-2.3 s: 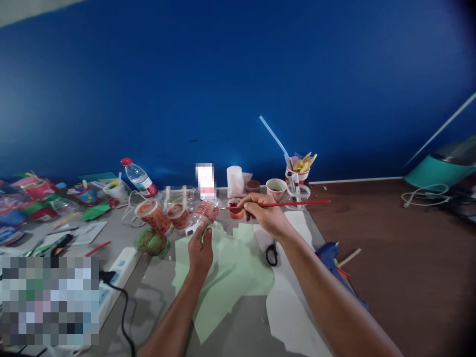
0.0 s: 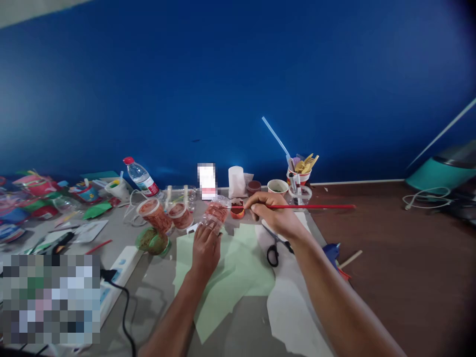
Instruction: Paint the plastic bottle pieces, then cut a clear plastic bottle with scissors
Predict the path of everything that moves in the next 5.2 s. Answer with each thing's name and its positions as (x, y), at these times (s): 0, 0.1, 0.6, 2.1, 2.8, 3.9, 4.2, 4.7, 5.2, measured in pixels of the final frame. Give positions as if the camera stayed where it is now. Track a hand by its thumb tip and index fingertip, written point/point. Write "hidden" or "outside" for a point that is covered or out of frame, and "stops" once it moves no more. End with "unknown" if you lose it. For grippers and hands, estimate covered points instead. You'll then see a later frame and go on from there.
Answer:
red long-handled paintbrush: (291, 207) (292, 207) (290, 207) (266, 209) (268, 208) (278, 211) (275, 215) (276, 214) (281, 210)
clear bottle piece painted reddish brown: (216, 213) (216, 213) (221, 216) (231, 225) (221, 216) (211, 215) stops
left hand: (218, 235)/(223, 224) (218, 235)/(223, 225) (221, 237)/(228, 226) (232, 249)/(238, 235) (210, 228)/(211, 227) stops
right hand: (253, 208)/(244, 212) (254, 207)/(244, 211) (252, 205)/(241, 209) (240, 204)/(236, 197) (244, 202)/(239, 192) (245, 208)/(237, 210) (241, 211)/(234, 212) (244, 214)/(234, 214) (246, 211)/(238, 214)

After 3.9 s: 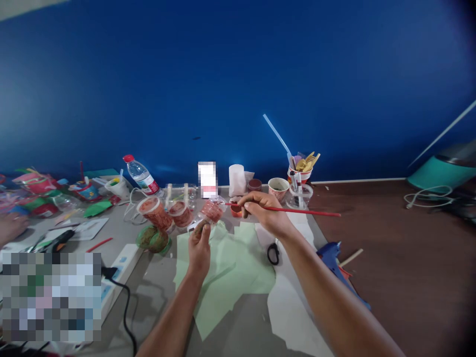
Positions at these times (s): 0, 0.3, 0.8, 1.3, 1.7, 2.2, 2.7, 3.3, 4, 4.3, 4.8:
red long-handled paintbrush: (280, 209) (276, 213) (277, 212) (282, 209) (280, 209) (285, 204) (282, 207) (273, 213) (273, 211) (268, 214) (269, 212)
left hand: (208, 224)/(212, 220) (209, 225)/(212, 220) (209, 224)/(211, 218) (210, 225)/(212, 222) (214, 226)/(214, 221) (214, 228)/(214, 221) (204, 223)/(207, 218) (197, 220)/(197, 218) (196, 219)/(197, 220) (199, 220)/(200, 219) (198, 219)/(200, 218)

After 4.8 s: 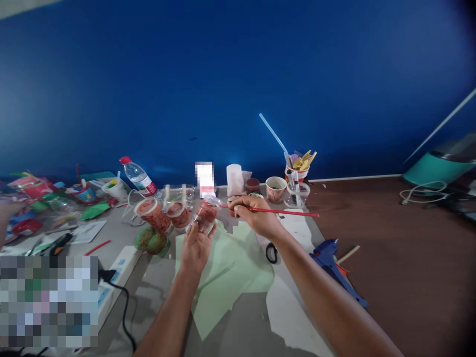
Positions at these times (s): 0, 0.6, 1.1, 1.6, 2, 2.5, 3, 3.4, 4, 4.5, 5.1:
red long-handled paintbrush: (266, 211) (266, 207) (268, 211) (269, 208) (268, 209) (265, 210) (258, 215) (260, 207) (285, 204) (275, 211) (271, 205)
clear bottle piece painted reddish brown: (207, 213) (202, 212) (203, 211) (200, 209) (200, 209) (218, 216) (224, 220) (229, 218) (210, 211) (209, 210) (205, 211)
left hand: (196, 219)/(198, 219) (188, 222)/(191, 215) (187, 223)/(190, 214) (184, 223)/(188, 214) (184, 223)/(188, 214) (198, 224)/(204, 219) (201, 223)/(213, 221) (216, 235)/(215, 229) (198, 221)/(201, 217) (197, 220)/(200, 216) (192, 221)/(195, 214)
right hand: (236, 209)/(228, 211) (241, 207)/(232, 208) (236, 209)/(228, 211) (241, 208)/(232, 208) (239, 209)/(231, 210) (239, 203)/(233, 192) (233, 210)/(229, 195) (235, 201)/(233, 198) (249, 193)/(243, 195) (239, 205)/(232, 208) (242, 205)/(235, 207)

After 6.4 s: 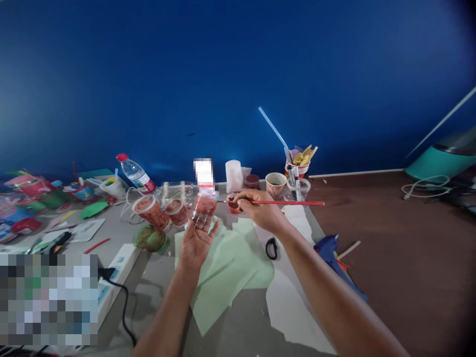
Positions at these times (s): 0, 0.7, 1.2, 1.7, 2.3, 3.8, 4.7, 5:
red long-handled paintbrush: (270, 202) (273, 194) (273, 194) (278, 191) (272, 199) (290, 194) (256, 208) (256, 204)
clear bottle piece painted reddish brown: (205, 207) (209, 209) (209, 208) (206, 207) (205, 206) (207, 208) (221, 218) (225, 216)
left hand: (193, 217)/(195, 212) (206, 221)/(206, 219) (205, 221)/(206, 218) (203, 220)/(202, 218) (194, 217)/(196, 213) (193, 220)/(199, 213) (201, 221)/(210, 219) (208, 229)/(214, 222)
right hand: (240, 202)/(232, 204) (240, 199)/(230, 199) (238, 196)/(230, 196) (241, 193)/(233, 196) (237, 200)/(228, 200) (253, 184)/(242, 183) (232, 204)/(229, 191) (235, 198)/(235, 192)

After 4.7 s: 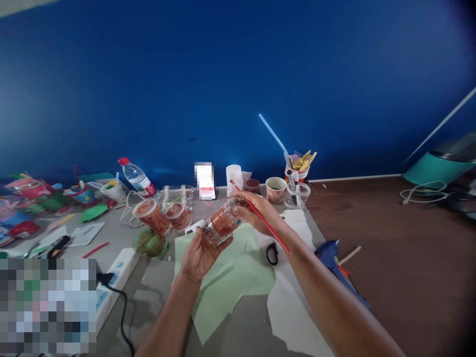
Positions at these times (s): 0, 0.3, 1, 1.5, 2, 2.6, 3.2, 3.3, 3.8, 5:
red long-handled paintbrush: (258, 213) (258, 209) (277, 206) (278, 208) (273, 207) (275, 205) (276, 206) (274, 205) (280, 202) (278, 207)
clear bottle piece painted reddish brown: (222, 222) (227, 221) (210, 212) stops
left hand: (203, 226)/(212, 224) (210, 233)/(216, 227) (198, 225)/(200, 218) (197, 225)/(199, 218) (195, 225)/(197, 217) (193, 225)/(196, 217) (191, 225)/(194, 217) (191, 224)/(195, 216) (192, 225)/(196, 218) (198, 225)/(198, 218)
right hand: (234, 208)/(231, 196) (237, 203)/(236, 197) (260, 187)/(238, 191) (245, 196)/(236, 208) (241, 198)/(235, 209) (243, 198)/(238, 211) (244, 197)/(239, 210) (244, 197)/(240, 209) (246, 194)/(242, 207) (243, 195)/(237, 207)

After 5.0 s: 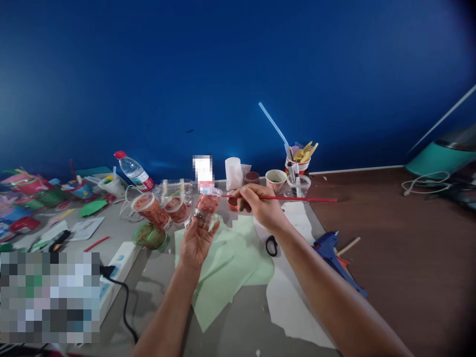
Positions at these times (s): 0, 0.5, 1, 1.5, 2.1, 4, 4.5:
red long-handled paintbrush: (277, 198) (267, 206) (281, 199) (297, 191) (318, 186) (353, 181) (359, 183)
clear bottle piece painted reddish brown: (207, 204) (207, 207) (206, 206) (206, 206) (216, 208) hidden (223, 192)
right hand: (241, 187)/(235, 200) (233, 199)/(234, 214) (244, 191)/(239, 200) (261, 177)/(253, 184) (278, 168)/(270, 178) (313, 156)/(303, 169) (322, 153)/(310, 163)

